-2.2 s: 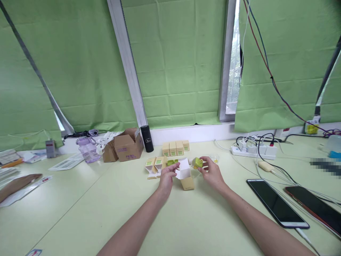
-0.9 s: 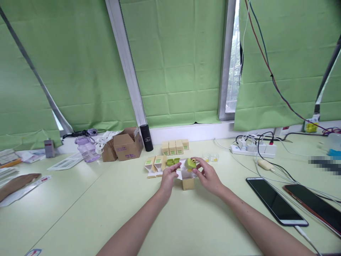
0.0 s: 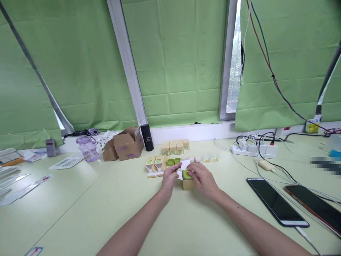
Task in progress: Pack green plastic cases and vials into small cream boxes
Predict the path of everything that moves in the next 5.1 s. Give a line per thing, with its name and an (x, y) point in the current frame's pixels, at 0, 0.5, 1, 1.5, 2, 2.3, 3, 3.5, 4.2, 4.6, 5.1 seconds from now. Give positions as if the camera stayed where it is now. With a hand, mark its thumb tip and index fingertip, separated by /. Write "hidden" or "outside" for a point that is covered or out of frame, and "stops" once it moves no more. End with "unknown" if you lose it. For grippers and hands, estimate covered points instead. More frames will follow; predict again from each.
left hand: (179, 177)/(183, 163) (179, 176)/(183, 164) (179, 175)/(183, 164) (180, 173)/(182, 163) (186, 171)/(182, 164) (188, 172)/(182, 165) (187, 173)/(182, 165) (188, 174)/(182, 165) (187, 173)/(183, 167) (187, 173)/(184, 170) (187, 176)/(184, 171)
right hand: (191, 172)/(187, 173) (189, 173)/(186, 176) (195, 169)/(189, 169) (198, 169)/(194, 163) (195, 171)/(194, 164) (197, 173)/(194, 163) (190, 170)/(192, 165) (189, 172)/(191, 165) (188, 172)/(190, 167) (189, 172)/(190, 167) (192, 171)/(190, 168)

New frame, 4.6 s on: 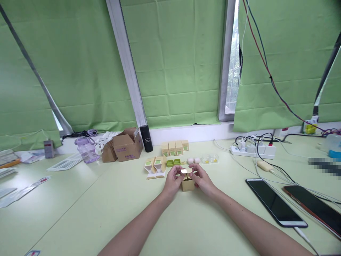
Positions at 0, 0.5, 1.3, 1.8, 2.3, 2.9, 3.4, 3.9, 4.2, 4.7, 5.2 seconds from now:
small cream box: (188, 182) (188, 182) (187, 182) (188, 182) (188, 181) (187, 181) (187, 179) (189, 178) (190, 177) (190, 177) (189, 166)
left hand: (187, 174)/(183, 171) (186, 177)/(183, 172) (184, 174)/(184, 171) (184, 177)/(185, 171) (184, 179)/(185, 171) (184, 176)/(184, 170) (181, 174)/(182, 169) (180, 174)/(181, 169) (176, 173)/(177, 169) stops
right hand: (189, 173)/(189, 168) (191, 172)/(190, 169) (193, 178)/(191, 178) (192, 173)/(192, 171) (191, 176)/(190, 170) (194, 180)/(190, 166) (193, 182)/(189, 165) (197, 173)/(194, 165) (198, 178)/(194, 174) (197, 183)/(193, 168) (193, 170)/(191, 161)

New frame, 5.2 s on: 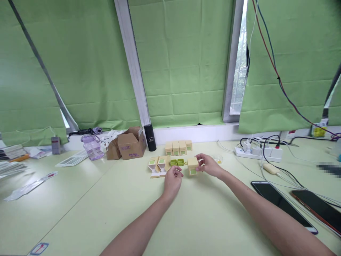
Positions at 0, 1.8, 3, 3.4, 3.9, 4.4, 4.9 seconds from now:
small cream box: (193, 166) (189, 148) stops
green plastic case: (180, 162) (180, 162) (182, 162) (181, 162) (185, 168) (191, 171) (192, 172)
left hand: (180, 175)/(181, 171) (182, 177)/(184, 173) (179, 167)/(180, 164) (178, 166)/(179, 166) (181, 172)/(182, 173) (186, 177)/(188, 176) (188, 178)/(188, 168)
right hand: (196, 170)/(194, 161) (191, 155)/(192, 152) (194, 180)/(194, 180) (195, 181)/(191, 178) (197, 181)/(193, 177) (193, 178)/(192, 168) (194, 179)/(192, 168)

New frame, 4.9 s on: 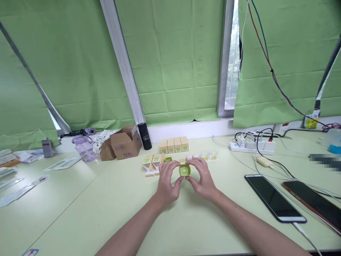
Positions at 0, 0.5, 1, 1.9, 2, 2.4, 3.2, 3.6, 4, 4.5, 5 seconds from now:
green plastic case: (184, 170) (185, 171) (184, 169) (182, 170) (182, 169) (183, 168) (184, 167) (185, 169) (185, 172) (178, 165) (176, 164)
left hand: (181, 176)/(181, 166) (181, 177)/(182, 169) (181, 174)/(181, 166) (178, 167)/(178, 166) (178, 166)/(178, 167) (177, 169)/(180, 170) (179, 171)/(179, 167) (180, 173)/(180, 162) (182, 176)/(188, 166) (179, 170)/(176, 160) (178, 170)/(172, 160)
right hand: (188, 176)/(186, 165) (188, 176)/(185, 165) (188, 176)/(187, 162) (188, 174)/(184, 164) (188, 174)/(184, 164) (188, 173)/(185, 163) (188, 170)/(186, 162) (187, 170)/(186, 163) (185, 171)/(186, 163) (192, 172)/(188, 171) (190, 169)/(183, 164)

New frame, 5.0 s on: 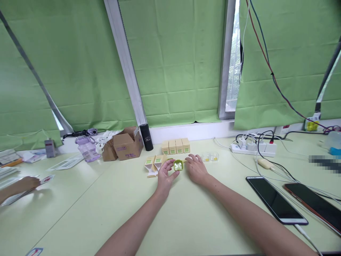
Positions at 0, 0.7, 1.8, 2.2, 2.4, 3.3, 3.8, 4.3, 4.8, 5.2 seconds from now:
green plastic case: (178, 165) (178, 165) (182, 169) (183, 170) (184, 170) (186, 173) stops
small yellowish insert: hidden hidden (194, 165) (190, 167) (190, 167) (188, 172) (188, 174) (189, 174) (188, 174) hidden
left hand: (180, 171)/(174, 161) (180, 170)/(175, 161) (184, 174)/(180, 164) (184, 174)/(180, 165) (184, 175)/(181, 165) (186, 179)/(186, 167) stops
right hand: (191, 170)/(185, 165) (192, 172)/(188, 173) (195, 161)/(195, 168) (191, 167)/(192, 166) (191, 167)/(191, 167) (192, 172)/(187, 171) (192, 172)/(188, 174) stops

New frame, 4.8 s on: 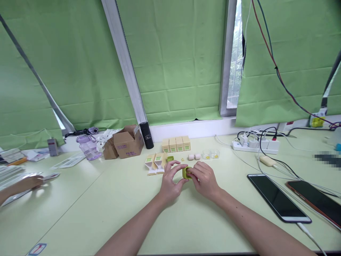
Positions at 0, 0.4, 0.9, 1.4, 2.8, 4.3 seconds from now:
small yellowish insert: (188, 172) hidden hidden hidden (181, 168) (182, 167)
left hand: (186, 178)/(187, 167) (185, 177)/(186, 166) (183, 174)/(183, 163) (181, 169)/(182, 165) (181, 168)/(181, 172) (180, 168)/(180, 172)
right hand: (191, 171)/(188, 175) (191, 171)/(187, 174) (192, 174)/(186, 163) (193, 172)/(188, 159) (191, 174)/(185, 163) (191, 173)/(186, 163)

